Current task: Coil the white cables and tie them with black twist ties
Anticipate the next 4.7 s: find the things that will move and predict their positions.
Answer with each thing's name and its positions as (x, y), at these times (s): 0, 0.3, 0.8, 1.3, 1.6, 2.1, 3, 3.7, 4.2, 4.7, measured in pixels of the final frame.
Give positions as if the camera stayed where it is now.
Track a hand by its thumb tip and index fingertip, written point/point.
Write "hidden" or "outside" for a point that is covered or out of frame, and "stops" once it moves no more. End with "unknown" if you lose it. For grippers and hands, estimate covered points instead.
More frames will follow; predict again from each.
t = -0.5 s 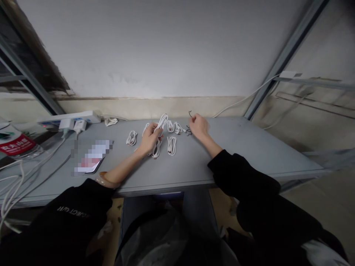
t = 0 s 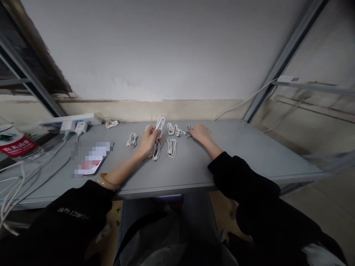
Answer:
coiled white cable: (159, 127) (162, 127) (176, 133) (184, 135) (191, 141) (188, 145) stops
left hand: (160, 131)/(159, 132) (162, 131)/(161, 132) (174, 141)/(173, 139) (176, 141)/(175, 140) (169, 138)/(167, 136) (165, 133)/(162, 132) (158, 133)/(159, 128) (147, 124)/(149, 121) (142, 129)/(144, 129) (143, 128)/(146, 130)
right hand: (190, 129)/(192, 131) (180, 119)/(183, 115) (172, 125)/(171, 121) (180, 120)/(184, 127) (181, 128)/(187, 133) (179, 135)/(181, 138) (176, 133)/(178, 136) (190, 123)/(189, 122) (191, 125)/(190, 123) (196, 125)/(194, 121)

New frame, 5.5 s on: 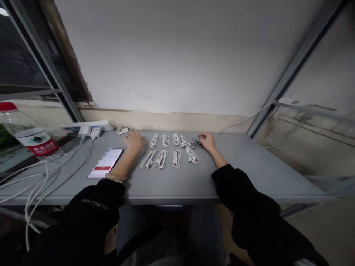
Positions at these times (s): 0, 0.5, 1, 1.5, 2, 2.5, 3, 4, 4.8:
coiled white cable: (143, 149) (145, 146) (149, 141) (156, 134) (163, 137) (164, 137) (165, 139) (172, 143) (167, 139)
black twist tie: hidden hidden hidden (207, 128) (200, 132) (202, 132) (203, 133) (189, 146) (191, 144)
left hand: (142, 137)/(138, 134) (148, 141)/(143, 145) unknown
right hand: (200, 138)/(197, 137) (193, 141)/(194, 141) (200, 132)/(199, 132) (206, 129)/(205, 128) (202, 129)/(200, 127) (203, 130)/(199, 128) (202, 129)/(200, 127) (187, 149)/(187, 148) (191, 146)/(191, 143)

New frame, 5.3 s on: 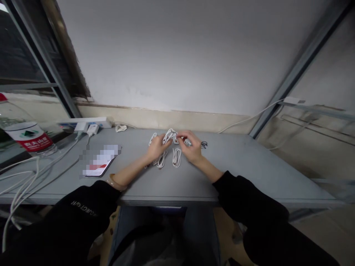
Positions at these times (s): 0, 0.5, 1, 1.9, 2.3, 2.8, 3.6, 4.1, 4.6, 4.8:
left hand: (171, 140)/(170, 142) (175, 141)/(175, 141) (174, 141)/(174, 140) (172, 134)/(169, 142) (172, 134)/(170, 142) (171, 130)/(168, 141) (172, 130)/(169, 139) (173, 133)/(173, 140) (170, 130)/(172, 143) (173, 134)/(172, 143)
right hand: (178, 137)/(175, 138) (173, 136)/(178, 136) (174, 135)/(183, 138) (172, 138)/(178, 137) (172, 139)/(176, 137) (172, 140)/(174, 141) (171, 139)/(174, 141) (170, 142)/(171, 135) (170, 140)/(174, 142) (170, 142)/(173, 138)

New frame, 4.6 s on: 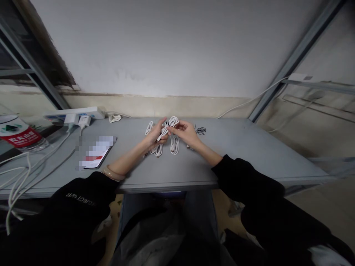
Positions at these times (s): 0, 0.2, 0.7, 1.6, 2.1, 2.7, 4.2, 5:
left hand: (166, 117)/(169, 130) (170, 121)/(169, 131) (169, 123)/(167, 134) (170, 130)/(173, 127) (171, 129)/(171, 129) (173, 129)/(170, 123) (170, 127)/(171, 129) (172, 127)/(171, 126)
right hand: (166, 128)/(170, 129) (166, 129)/(170, 125) (165, 130)/(167, 127) (167, 126)/(172, 125) (167, 127)/(168, 126) (168, 125)/(169, 124) (172, 126)/(168, 121) (172, 125)/(170, 126)

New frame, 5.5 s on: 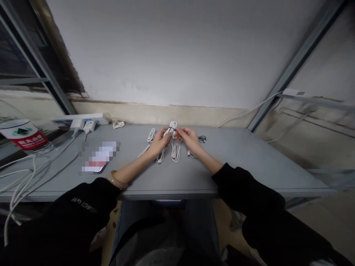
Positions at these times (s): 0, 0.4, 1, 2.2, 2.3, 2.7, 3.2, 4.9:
right hand: (175, 128)/(175, 132) (174, 127)/(176, 133) (174, 128)/(176, 136) (175, 132)/(174, 136) (176, 131)/(174, 135) (176, 131)/(174, 134) (176, 133)/(174, 134) (175, 136)/(171, 136)

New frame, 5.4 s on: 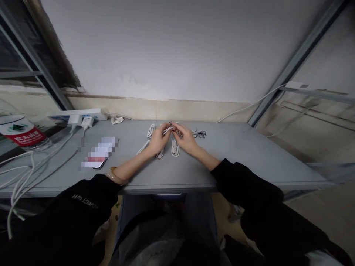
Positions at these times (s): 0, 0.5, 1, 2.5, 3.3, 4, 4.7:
left hand: (172, 130)/(173, 128) (174, 131)/(177, 127) (176, 131)/(175, 129) (173, 127)/(172, 118) (170, 128)/(168, 116) (174, 129)/(174, 121) (170, 128)/(174, 121)
right hand: (172, 131)/(167, 123) (173, 129)/(170, 130) (174, 126)/(176, 126) (174, 127)/(175, 129) (173, 127)/(174, 127) (173, 126)/(173, 128) (181, 120)/(173, 125)

